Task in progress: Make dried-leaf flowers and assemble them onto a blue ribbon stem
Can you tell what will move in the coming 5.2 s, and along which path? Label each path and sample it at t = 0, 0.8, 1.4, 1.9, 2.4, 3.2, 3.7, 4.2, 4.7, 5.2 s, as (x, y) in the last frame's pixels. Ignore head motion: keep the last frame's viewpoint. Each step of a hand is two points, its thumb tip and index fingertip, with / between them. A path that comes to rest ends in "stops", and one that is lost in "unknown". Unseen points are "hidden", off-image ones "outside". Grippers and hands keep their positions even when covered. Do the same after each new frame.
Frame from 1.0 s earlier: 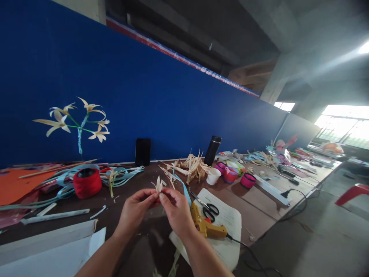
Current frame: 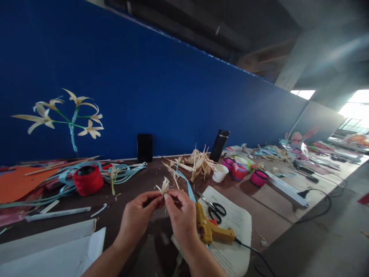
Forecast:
right hand: (168, 196)/(165, 196) (166, 197)/(161, 195) (168, 196)/(167, 188) (167, 199)/(163, 195) (166, 196)/(164, 196) (162, 199)/(159, 198) (172, 194)/(170, 193) (172, 195)/(171, 192) (171, 198)/(168, 199) (169, 201)/(164, 202)

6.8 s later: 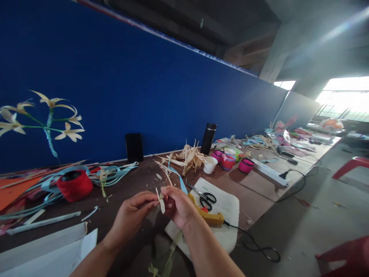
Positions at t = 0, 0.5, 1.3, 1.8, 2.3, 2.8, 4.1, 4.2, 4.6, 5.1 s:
small dried-leaf flower: (160, 200) (158, 196) (152, 187) (151, 187) (139, 182) (144, 185) (149, 185) (150, 185) (150, 187) (150, 189)
left hand: (158, 202)/(160, 203) (156, 200)/(157, 199) (152, 194)/(150, 192) (151, 193)/(150, 191) (140, 186)/(139, 184) (144, 189)/(143, 187) (151, 192)/(150, 191) stops
right hand: (163, 189)/(166, 196) (165, 185)/(163, 194) (165, 187)/(166, 191) (186, 175)/(186, 176) (176, 187)/(173, 188) (186, 203)/(183, 200) (159, 180)/(161, 183) (159, 181)/(161, 183) (160, 182)/(162, 184) (159, 184)/(160, 184)

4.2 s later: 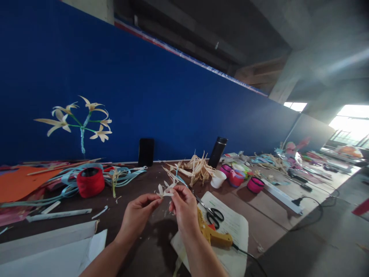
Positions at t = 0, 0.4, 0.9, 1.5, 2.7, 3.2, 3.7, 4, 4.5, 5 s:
small dried-leaf flower: (161, 192) (161, 194) (161, 196) (164, 196) (164, 197) (164, 199) (164, 200) (165, 200) (164, 201) (162, 205)
single dried-leaf petal: (168, 195) (169, 195) (168, 194) (171, 197) (171, 197) (171, 199) (171, 201) (172, 205) (171, 205) (167, 207)
left hand: (162, 200)/(160, 199) (161, 201)/(159, 201) (162, 201)/(160, 201) (163, 204)/(161, 203) (163, 204)/(161, 202) (163, 207)/(163, 205) (165, 207)/(164, 208) (165, 208)/(164, 209) (165, 208)/(163, 212) (160, 211)/(159, 212)
right hand: (172, 189)/(172, 191) (173, 190)/(173, 192) (171, 192)/(172, 193) (172, 192)/(172, 193) (173, 193)/(173, 194) (172, 194)/(173, 194) (172, 195)/(172, 196) (173, 195)/(173, 199) (173, 195)/(173, 197) (205, 204)/(202, 204)

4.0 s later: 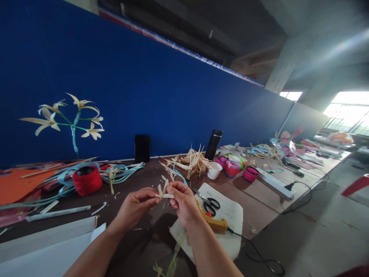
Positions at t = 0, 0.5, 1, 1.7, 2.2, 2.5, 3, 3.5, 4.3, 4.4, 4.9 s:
small dried-leaf flower: (161, 192) (161, 193) (159, 197) (148, 198) (136, 188) (145, 191) (155, 192) (157, 194) stops
yellow hot glue gun: (209, 222) (209, 222) (209, 222) (199, 218) (199, 218) (203, 206) (184, 233) (183, 225) stops
left hand: (162, 200)/(161, 201) (161, 200)/(160, 203) (157, 202)/(157, 204) (147, 202)/(147, 206) (138, 192)/(138, 193) (146, 195)/(145, 201) (155, 196)/(154, 197) (157, 199)/(156, 201) stops
right hand: (169, 187)/(169, 191) (168, 187)/(169, 189) (199, 193)/(197, 194) (207, 222)/(202, 215) (220, 229)/(209, 214) (222, 222)/(213, 203) (191, 248)/(187, 225) (198, 236)/(189, 219) (195, 235)/(189, 220) (195, 234)/(190, 220) (194, 235)/(189, 223)

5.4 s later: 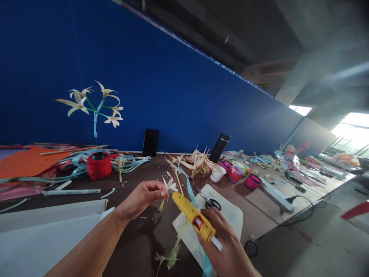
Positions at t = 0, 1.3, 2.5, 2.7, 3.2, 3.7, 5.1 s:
yellow hot glue gun: (194, 218) (194, 220) (199, 220) (204, 218) (196, 219) (216, 227) (216, 227)
right hand: (200, 230)/(198, 218) (202, 231)/(198, 220) (207, 234)/(201, 218) (214, 232)/(207, 212) (214, 222)/(204, 199) (179, 187)/(176, 192) (178, 191)/(176, 195)

